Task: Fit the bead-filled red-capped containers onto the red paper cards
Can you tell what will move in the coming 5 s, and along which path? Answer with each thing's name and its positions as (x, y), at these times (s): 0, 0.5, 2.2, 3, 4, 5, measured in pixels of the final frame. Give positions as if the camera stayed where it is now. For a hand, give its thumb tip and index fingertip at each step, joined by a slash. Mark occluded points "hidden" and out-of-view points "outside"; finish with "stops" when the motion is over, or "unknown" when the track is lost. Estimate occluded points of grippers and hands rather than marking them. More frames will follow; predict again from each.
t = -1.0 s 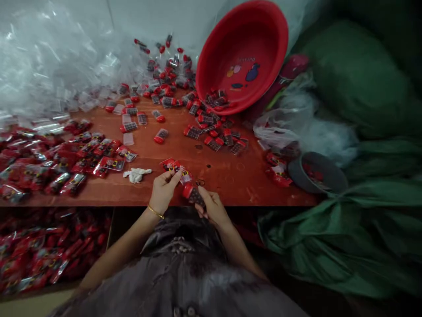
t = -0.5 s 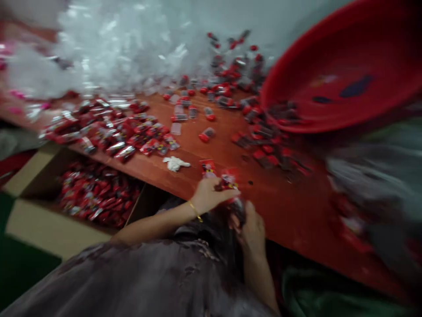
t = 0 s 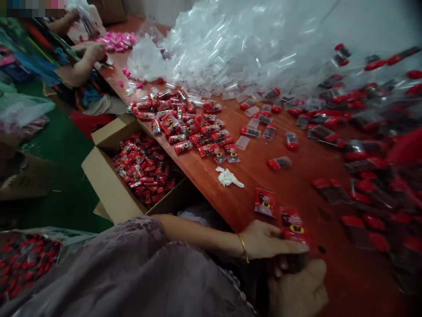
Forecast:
red-capped bead container: (295, 258) (282, 238) hidden (236, 149) stops
red printed card sleeve: (293, 226) (290, 213) hidden (236, 149) stops
red-capped bead container: hidden hidden hidden (330, 228) (313, 241) (370, 272)
red printed card sleeve: hidden hidden hidden (269, 200) (266, 199) (297, 211)
left hand: (318, 248)/(299, 252) (329, 243)/(305, 246) unknown
right hand: (310, 256)/(289, 263) (316, 247)/(279, 249) (281, 223)/(274, 223) (321, 231)/(339, 225) (307, 240)/(322, 236) (301, 225)/(287, 237)

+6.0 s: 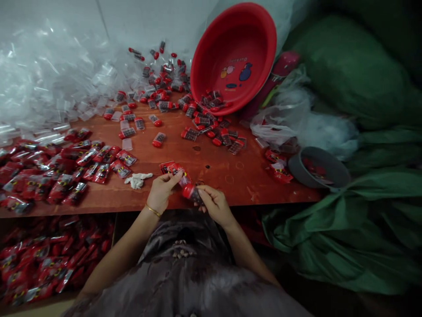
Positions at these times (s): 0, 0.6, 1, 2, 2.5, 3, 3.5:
red-capped bead container: (193, 195) (187, 183) (185, 180) (185, 182) (184, 180) (186, 179) (188, 178)
red printed card sleeve: (179, 174) (176, 169) (177, 166) (179, 164) (177, 164) (177, 169) (181, 166)
left hand: (184, 172)/(180, 179) (186, 175)/(184, 178) (187, 173)/(187, 176) (193, 173)/(194, 176) (186, 172)/(191, 179) (191, 175)/(192, 177) (198, 173)/(199, 177)
right hand: (199, 191)/(192, 193) (194, 183)/(188, 181) (192, 176)/(189, 180) (191, 183)/(187, 186) (190, 184)/(187, 189) (191, 185)/(189, 186) (194, 183)/(190, 183)

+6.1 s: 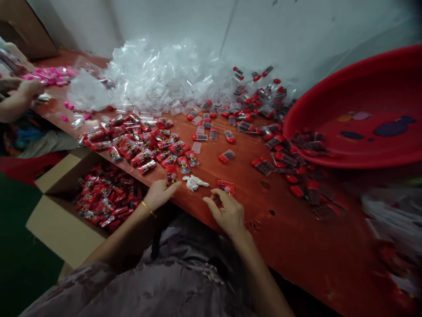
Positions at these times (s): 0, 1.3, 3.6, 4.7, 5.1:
bunch of packaged red containers: (138, 144) (99, 177) hidden hidden hidden
bunch of loose red-capped containers: (234, 119) (234, 119) (223, 120) (251, 146) (248, 149)
left hand: (183, 185)/(178, 192) (96, 175)/(99, 165) unknown
right hand: (205, 198)/(209, 193) (94, 192)/(99, 169) (200, 109)/(205, 108) (252, 113)/(259, 113) (249, 109)/(260, 110)

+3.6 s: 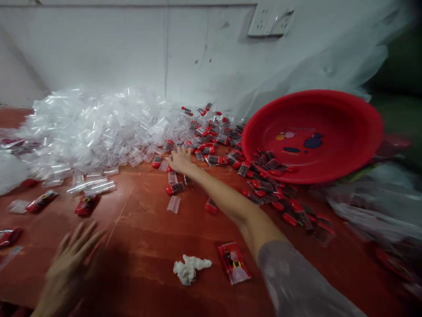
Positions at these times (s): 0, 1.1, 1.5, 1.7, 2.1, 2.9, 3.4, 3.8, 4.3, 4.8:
bunch of loose red-capped containers: (191, 161) (225, 177) (222, 178) (221, 181) (228, 193) (259, 211) stops
red-capped bead container: hidden hidden hidden hidden hidden hidden (335, 305) (313, 300) (293, 296) (278, 293)
empty clear plastic container: (174, 204) (174, 204) (174, 204) (182, 215) (203, 243) (227, 243) (234, 257) stops
right hand: (164, 158)/(169, 154) (216, 149)/(220, 147) (209, 144)/(218, 142) (209, 154)/(215, 152) (217, 167)/(211, 158) (240, 181)/(231, 174) (310, 302)/(298, 276) (307, 306)/(292, 291) (295, 300)/(296, 307) (279, 266)/(278, 271)

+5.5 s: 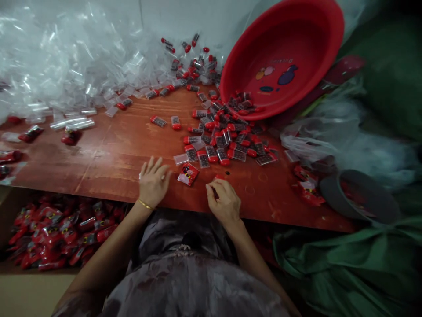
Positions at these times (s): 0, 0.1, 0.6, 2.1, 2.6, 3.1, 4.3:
red-capped bead container: (218, 182) (219, 180) (219, 184) (217, 182) (221, 201) (215, 198) (203, 187)
red printed card sleeve: (188, 174) (191, 173) (188, 172) (199, 178) (197, 179) (199, 183) (192, 173)
left hand: (169, 173)/(170, 167) (184, 176)/(185, 166) (184, 172)/(185, 166) (201, 175)/(197, 176) (200, 178)/(198, 178) (208, 188)/(205, 184) (206, 178)/(210, 179)
right hand: (209, 186)/(207, 186) (206, 187)/(203, 186) (198, 189)/(196, 184) (213, 183)/(221, 187) (224, 206)/(220, 202) (215, 197)/(211, 197) (204, 189)/(199, 188)

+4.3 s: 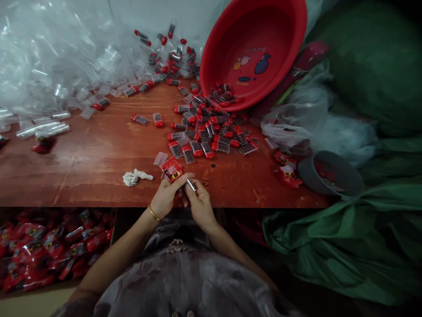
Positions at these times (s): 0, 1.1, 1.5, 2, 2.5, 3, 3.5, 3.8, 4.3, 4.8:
red-capped bead container: hidden (199, 166) (205, 175) (205, 175) (205, 175) (205, 175) (203, 172) (203, 175) (199, 201) (193, 203)
red printed card sleeve: (170, 169) (170, 169) (168, 168) (170, 163) (171, 160) (178, 169) (177, 173) (178, 176) (178, 178) (178, 184)
empty clear plastic container: (161, 159) (161, 159) (161, 159) (151, 154) (107, 113) stops
left hand: (187, 174)/(193, 174) (120, 200)/(120, 194) (165, 170)/(162, 170) (152, 156)/(148, 152) (170, 157)/(166, 161) (181, 171)/(181, 175) (175, 170)/(172, 174) (177, 170)/(173, 175) (178, 172)/(177, 175) (182, 178)/(183, 179)
right hand: (187, 185)/(184, 184) (198, 177)/(194, 168) (169, 172)/(175, 161) (173, 169)/(170, 162) (178, 167)/(172, 161) (183, 172)/(184, 185) (193, 177)/(194, 171) (204, 180)/(207, 170) (207, 201)/(203, 209) (201, 194)/(203, 213)

